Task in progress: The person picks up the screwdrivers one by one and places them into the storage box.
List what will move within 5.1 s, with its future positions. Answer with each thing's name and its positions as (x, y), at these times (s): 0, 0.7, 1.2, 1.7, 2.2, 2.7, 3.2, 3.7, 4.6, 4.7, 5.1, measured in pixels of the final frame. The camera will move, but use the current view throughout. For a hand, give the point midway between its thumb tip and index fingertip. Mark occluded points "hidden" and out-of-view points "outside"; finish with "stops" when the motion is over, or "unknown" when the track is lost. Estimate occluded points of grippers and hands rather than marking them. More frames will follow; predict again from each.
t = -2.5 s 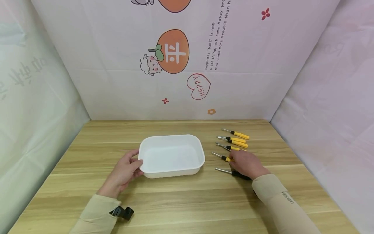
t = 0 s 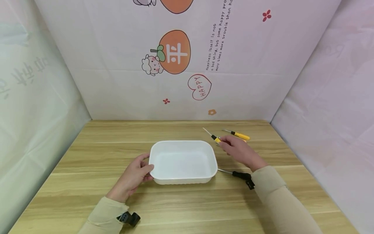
small yellow-handled screwdriver: (216, 139) (200, 138) (190, 142) (184, 145) (181, 151) stops
right hand: (223, 145) (206, 143) (197, 144) (192, 147) (188, 152) (191, 155) (190, 155) (191, 154) (193, 154) stops

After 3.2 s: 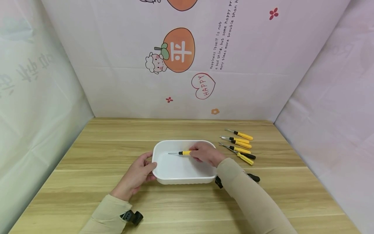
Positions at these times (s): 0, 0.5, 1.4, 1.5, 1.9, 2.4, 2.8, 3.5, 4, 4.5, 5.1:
right hand: (193, 154) (194, 154) (196, 154) (196, 154) (197, 153) (197, 152) (196, 149) (196, 145) (196, 147) (194, 148) (192, 150)

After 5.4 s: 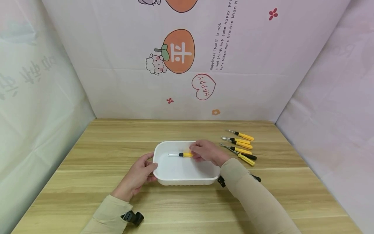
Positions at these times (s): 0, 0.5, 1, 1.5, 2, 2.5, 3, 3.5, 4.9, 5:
right hand: (194, 149) (193, 149) (194, 146) (207, 135) (223, 131) (233, 130) (238, 132) (240, 137) (241, 148) (241, 148)

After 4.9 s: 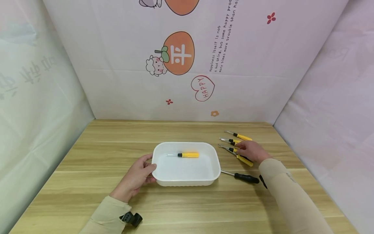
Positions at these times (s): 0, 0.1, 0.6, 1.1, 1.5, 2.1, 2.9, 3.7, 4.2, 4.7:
small yellow-handled screwdriver: (235, 150) (235, 150) (235, 150) (236, 150) (236, 150) (237, 150) (236, 142) (231, 137) (228, 138) (224, 138)
right hand: (240, 149) (240, 149) (240, 150) (241, 151) (242, 151) (242, 151) (240, 143) (235, 138) (232, 138) (228, 138)

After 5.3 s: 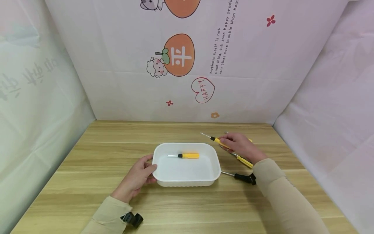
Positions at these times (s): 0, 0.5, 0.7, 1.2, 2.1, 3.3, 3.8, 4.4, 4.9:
small yellow-handled screwdriver: (217, 140) (210, 142) (208, 142) (202, 145) (191, 149) (185, 156) stops
right hand: (223, 141) (217, 142) (215, 143) (208, 145) (198, 150) (191, 156) stops

